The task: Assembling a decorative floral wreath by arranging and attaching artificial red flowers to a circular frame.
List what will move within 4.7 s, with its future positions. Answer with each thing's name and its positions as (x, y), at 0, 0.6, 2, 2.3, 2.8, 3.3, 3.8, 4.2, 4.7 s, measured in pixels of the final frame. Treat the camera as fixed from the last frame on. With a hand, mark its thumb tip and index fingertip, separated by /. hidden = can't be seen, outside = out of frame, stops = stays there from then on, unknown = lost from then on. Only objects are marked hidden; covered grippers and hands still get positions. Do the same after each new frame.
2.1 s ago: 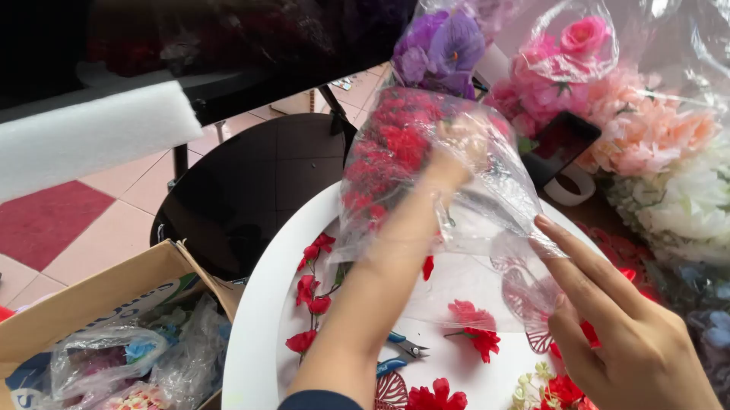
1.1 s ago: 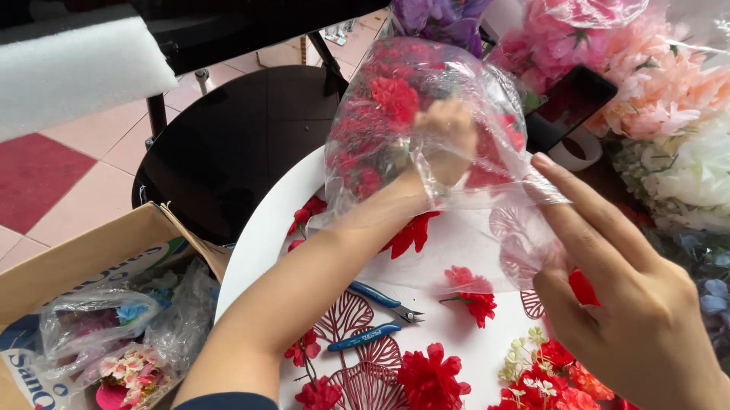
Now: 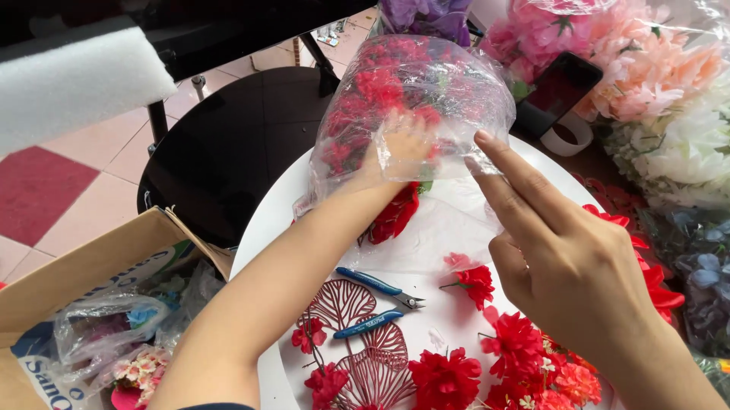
clear plastic bag of red flowers: (413, 125) (427, 116) (415, 117) (413, 120) (413, 132) (421, 129) (405, 129) (404, 117) (394, 130)
small red carnation: hidden hidden (441, 143) (413, 291) (436, 234) stops
left hand: (437, 157)/(437, 123) (453, 145)/(420, 134) (425, 199)/(441, 157) (390, 307)/(389, 302) (372, 146)/(377, 139) (405, 368)/(411, 362) (351, 213)/(354, 182) (351, 165)/(361, 126) (322, 244)/(324, 231)
right hand: (523, 233)/(475, 166) (525, 209)/(499, 150) (519, 214)/(490, 163) (509, 218)/(472, 163) (519, 230)/(466, 166) (513, 223)/(465, 172) (517, 242)/(463, 180) (501, 244)/(458, 183) (477, 262)/(456, 204)

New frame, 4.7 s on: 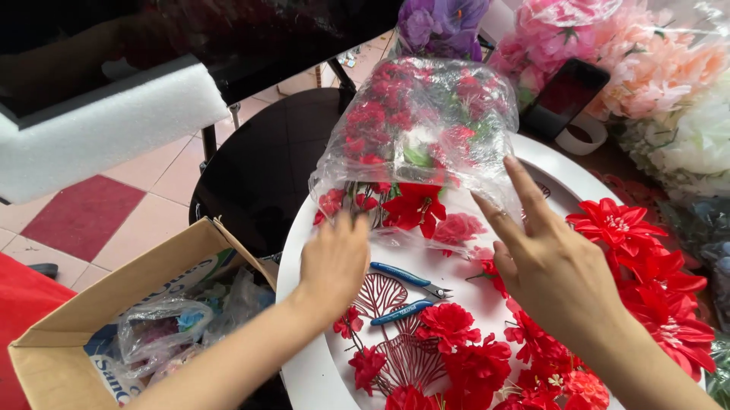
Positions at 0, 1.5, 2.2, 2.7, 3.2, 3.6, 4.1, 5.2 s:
clear plastic bag of red flowers: (420, 137) (428, 126) (414, 139) (401, 153) (389, 149) (383, 143) (379, 140) (387, 144)
left hand: (356, 243)/(358, 231) (348, 178)/(358, 186) (350, 170)/(354, 170) (422, 217)/(429, 173) (401, 193)/(411, 185) (436, 151)/(452, 142) (413, 170)/(417, 125) (365, 255)/(363, 262)
right hand: (500, 249)/(478, 197) (508, 249)/(501, 175) (477, 276)/(462, 215) (533, 280)/(538, 215) (612, 386)/(614, 326) (580, 381)/(576, 344) (617, 394)/(615, 362) (632, 388)/(625, 363)

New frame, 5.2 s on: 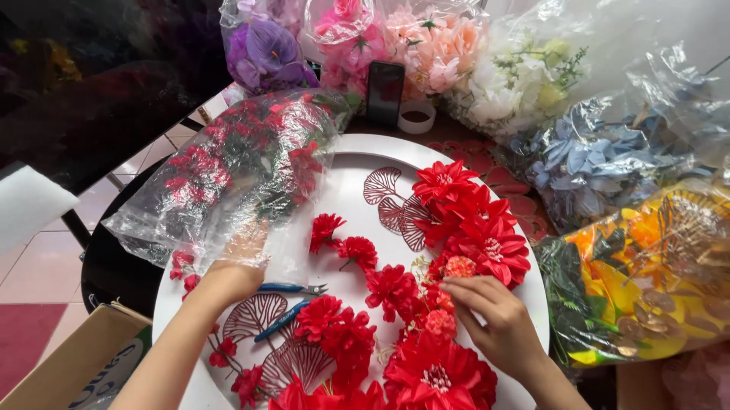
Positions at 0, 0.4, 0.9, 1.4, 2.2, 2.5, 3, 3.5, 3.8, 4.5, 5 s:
ruffled red flower head: (392, 290) (392, 290) (425, 259) (482, 321) (470, 333) (469, 332) (479, 336) (484, 296) (487, 288) (472, 286) (493, 282)
left hand: (245, 280)/(252, 287) (368, 296)/(354, 279) (412, 265)/(429, 242) (470, 314)/(484, 303) (433, 328)/(473, 309) (435, 327)/(450, 325) (446, 333)/(459, 331) (462, 285)/(466, 285) (463, 287)/(465, 277) (449, 276)/(454, 271) (472, 287)/(460, 278)
right hand: (453, 303)/(438, 285) (520, 264)/(504, 256) (522, 265)/(516, 239) (524, 272)/(514, 241) (476, 284)/(483, 283) (466, 277)/(471, 247) (481, 263)/(506, 233) (534, 259)/(541, 240) (531, 258)/(536, 240) (529, 259)/(526, 242) (479, 282)/(497, 251)

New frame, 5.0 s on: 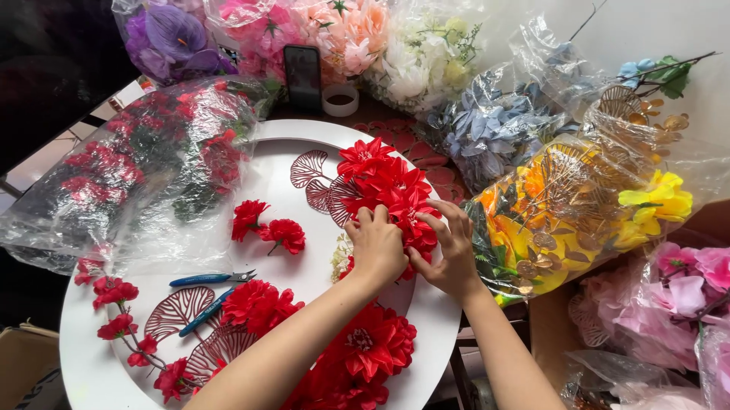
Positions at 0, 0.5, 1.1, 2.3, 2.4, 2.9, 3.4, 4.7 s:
red carnation with short stem: (284, 235) (284, 235) (344, 216) (416, 283) (417, 286) (406, 282) hidden hidden
small red carnation: (248, 219) (248, 219) (248, 219) (248, 219) (248, 219) (307, 239) (396, 270) (401, 302)
ruffled red flower head: (417, 245) (411, 258) (411, 258) (411, 258) (411, 258) (411, 258) hidden hidden
left hand: (404, 254)/(393, 247) (346, 218)/(347, 208) (334, 229)/(336, 210) (398, 283)/(401, 289) (403, 283)/(403, 290) (264, 234)/(271, 225) (405, 298)/(412, 292) (233, 326)/(251, 315)
right hand: (405, 247)/(416, 215) (435, 233)/(424, 210) (435, 228)/(427, 210) (432, 229)/(430, 210) (431, 228)/(428, 210) (436, 228)/(429, 212) (382, 302)/(378, 260) (390, 272)/(381, 255)

